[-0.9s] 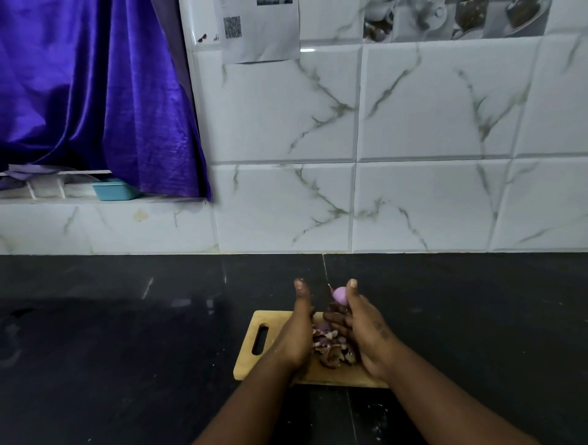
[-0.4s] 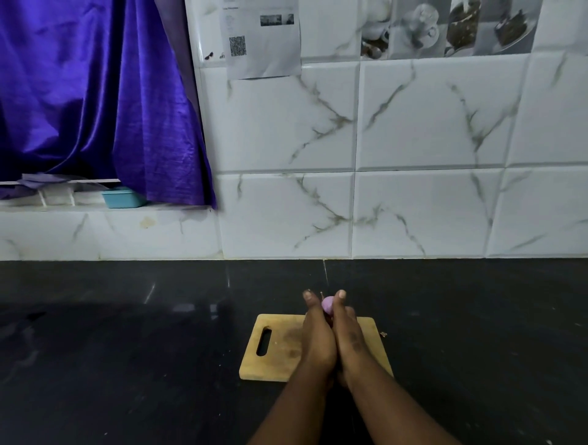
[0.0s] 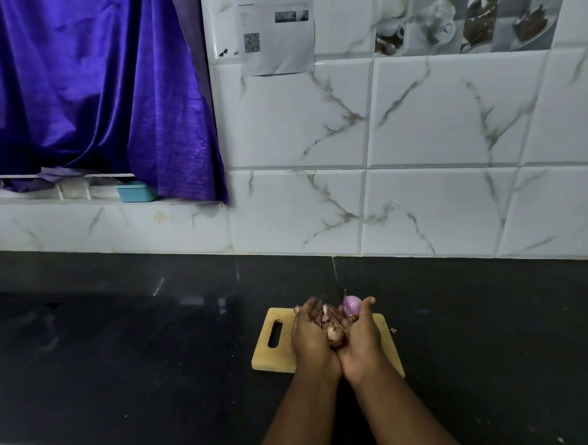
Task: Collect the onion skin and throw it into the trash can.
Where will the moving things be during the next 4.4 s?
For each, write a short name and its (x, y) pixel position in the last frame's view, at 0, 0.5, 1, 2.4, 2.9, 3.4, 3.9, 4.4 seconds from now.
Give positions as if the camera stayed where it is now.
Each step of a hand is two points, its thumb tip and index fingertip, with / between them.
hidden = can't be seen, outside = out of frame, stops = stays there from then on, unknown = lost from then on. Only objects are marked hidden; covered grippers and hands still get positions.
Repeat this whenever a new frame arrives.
peeled purple onion: (352, 306) (318, 297) outside outside outside outside (259, 313) (324, 282)
pile of dry onion skins: (332, 328) (291, 324) outside hidden hidden hidden hidden hidden
left hand: (308, 305)/(324, 299) (249, 304)/(275, 290) outside outside outside outside (235, 377)/(259, 377) (276, 309)/(296, 303)
right hand: (369, 296)/(336, 304) (340, 288)/(294, 288) (89, 423)/outside outside outside unknown

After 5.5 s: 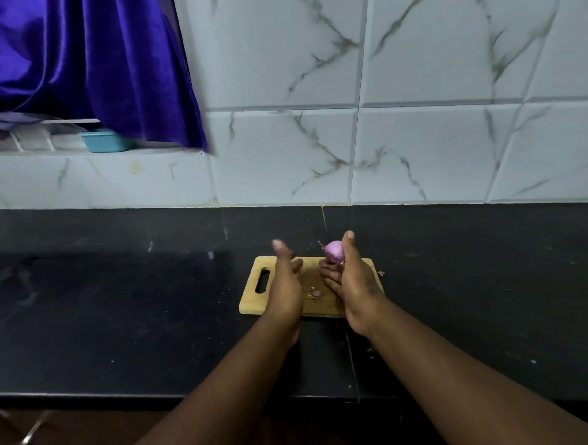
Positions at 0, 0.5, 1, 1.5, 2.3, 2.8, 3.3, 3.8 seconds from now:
peeled purple onion: (335, 251) (346, 255) (338, 258) (315, 271) outside outside outside (95, 432)
left hand: (286, 242)/(309, 250) (314, 303)/(329, 285) (325, 297)/(335, 288) (279, 295)/(280, 282) outside outside outside (75, 441)/(86, 426)
right hand: (349, 237)/(320, 254) (357, 238)/(336, 251) (349, 240)/(326, 256) (333, 253)/(291, 270) outside outside outside outside/(111, 410)

